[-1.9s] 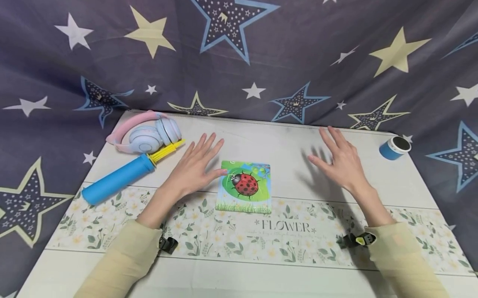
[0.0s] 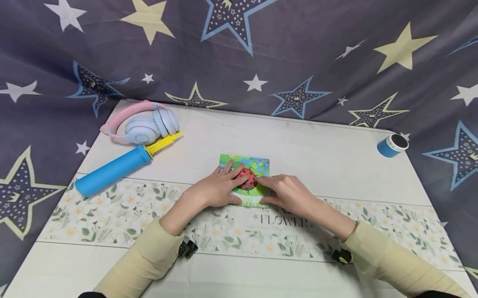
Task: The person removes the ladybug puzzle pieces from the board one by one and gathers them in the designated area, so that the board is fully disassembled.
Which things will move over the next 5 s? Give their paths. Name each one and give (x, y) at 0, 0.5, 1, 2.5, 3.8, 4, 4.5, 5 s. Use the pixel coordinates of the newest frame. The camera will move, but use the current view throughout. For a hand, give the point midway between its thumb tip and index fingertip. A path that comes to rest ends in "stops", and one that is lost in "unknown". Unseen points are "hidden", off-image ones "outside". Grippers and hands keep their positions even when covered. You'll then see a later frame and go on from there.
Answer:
green and white grass puzzle piece: (257, 197) (257, 197) (257, 197) (257, 197) (256, 197) (256, 196) (258, 193) (268, 194)
right hand: (252, 190) (251, 190) (250, 192) (251, 194) (252, 193) (253, 193) (254, 191) (264, 192)

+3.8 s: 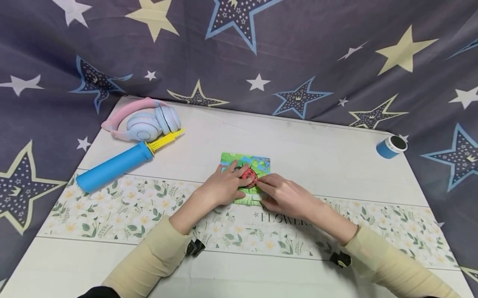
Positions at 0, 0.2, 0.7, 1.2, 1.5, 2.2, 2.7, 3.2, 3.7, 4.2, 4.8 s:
green and white grass puzzle piece: (257, 195) (257, 194) (259, 192) (269, 193) (284, 194) (326, 196) (346, 198) (355, 200) stops
right hand: (254, 191) (255, 191) (255, 190) (265, 190) (280, 193) (323, 196) (343, 199) (351, 201) (351, 202) (347, 181) (317, 162)

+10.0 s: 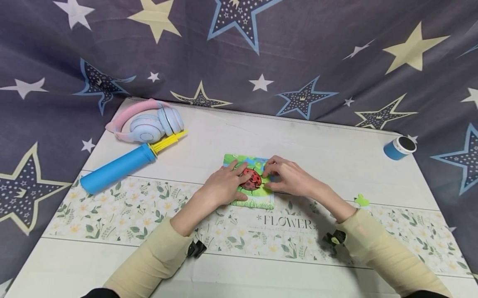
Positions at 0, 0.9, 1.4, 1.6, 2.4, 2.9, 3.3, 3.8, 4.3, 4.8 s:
red and green ladybug puzzle piece: (261, 179) (269, 175) (293, 172) (303, 171) (334, 170) (347, 173) (352, 177) (354, 180) stops
right hand: (259, 182) (267, 174) (292, 171) (302, 169) (331, 169) (344, 173) (351, 177) (353, 180) (352, 180) (347, 172)

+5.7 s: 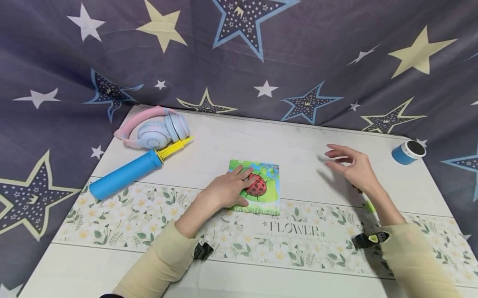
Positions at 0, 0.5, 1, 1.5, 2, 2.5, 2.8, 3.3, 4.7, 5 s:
right hand: (321, 153) (293, 152) (268, 167) (263, 172) (261, 174) (261, 175) (260, 174) (261, 173) (264, 171) (271, 169)

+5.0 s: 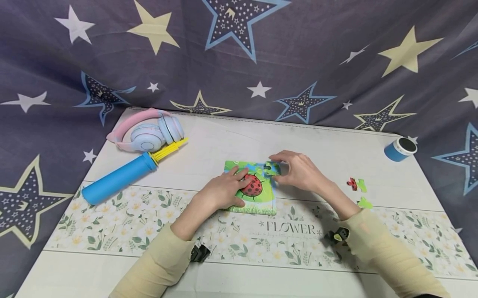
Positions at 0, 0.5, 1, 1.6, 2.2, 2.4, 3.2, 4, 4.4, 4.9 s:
blue and green leaf puzzle piece: (272, 169) (292, 167) (309, 163) (328, 159) (340, 158) (343, 159) (348, 163) stops
right hand: (266, 169) (287, 166) (304, 163) (322, 159) (333, 158) (336, 159) (341, 164) (333, 151) (308, 144) (277, 150)

